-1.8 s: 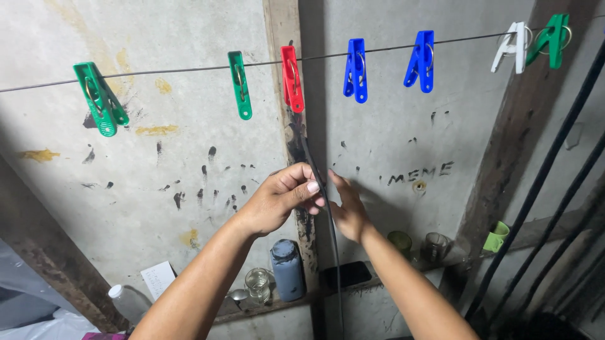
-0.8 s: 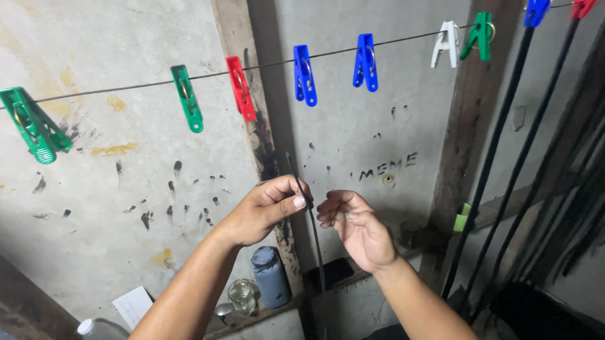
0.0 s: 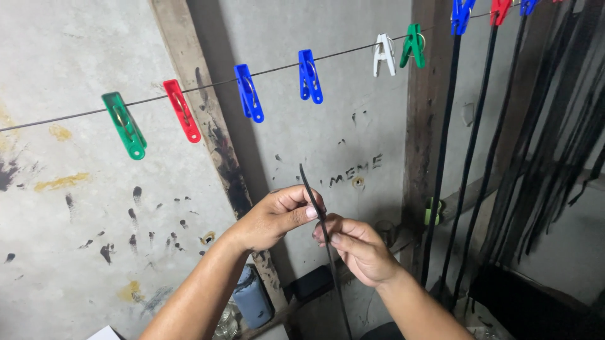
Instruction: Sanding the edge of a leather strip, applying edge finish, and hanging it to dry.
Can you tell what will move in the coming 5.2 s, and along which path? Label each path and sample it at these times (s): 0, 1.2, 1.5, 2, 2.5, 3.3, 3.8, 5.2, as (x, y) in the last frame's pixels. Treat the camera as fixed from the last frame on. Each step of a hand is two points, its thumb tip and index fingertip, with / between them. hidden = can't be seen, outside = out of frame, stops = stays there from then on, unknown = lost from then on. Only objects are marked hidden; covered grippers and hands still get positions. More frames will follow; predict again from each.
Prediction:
black leather strip: (329, 249) (405, 223) (398, 218) (393, 201) (393, 195) (392, 199) (395, 195) (405, 198)
green clothespin: (413, 46) (429, 52) (417, 27) (412, 34) (417, 34) (415, 37) (424, 33) (431, 27)
left hand: (316, 212)/(319, 218) (426, 55)/(410, 39) (432, 32)/(398, 41) (424, 22)/(399, 54) (427, 20)/(400, 50) (430, 29)/(400, 51) (436, 27)/(409, 42) (426, 48)/(400, 12)
right hand: (332, 236)/(322, 237) (417, 195)/(413, 191) (409, 185)/(407, 178) (406, 161)/(403, 154) (405, 151)/(403, 142) (407, 146)/(405, 135) (417, 200)/(394, 196) (418, 253)/(406, 253)

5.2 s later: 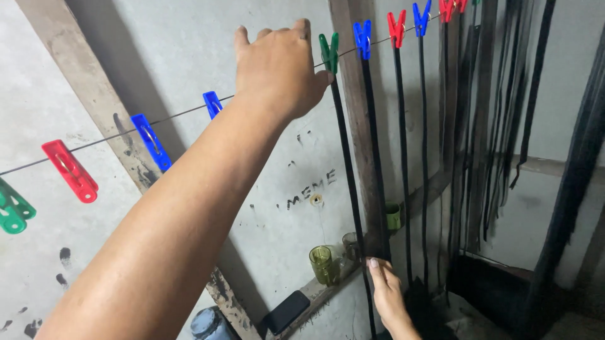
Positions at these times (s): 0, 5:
left hand: (330, 72)/(301, 43) outside
right hand: (374, 261)/(365, 262) outside

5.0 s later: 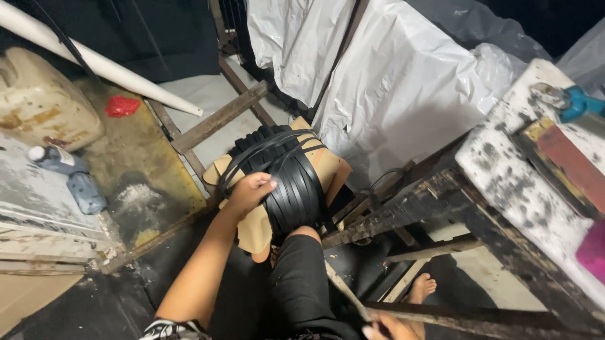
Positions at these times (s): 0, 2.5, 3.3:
glossy black leather strip: (307, 241) (589, 331) (440, 232)
left hand: (275, 183)/(275, 182) outside (371, 292)/(377, 268)
right hand: (359, 320)/(364, 303) outside (467, 246)/(498, 265)

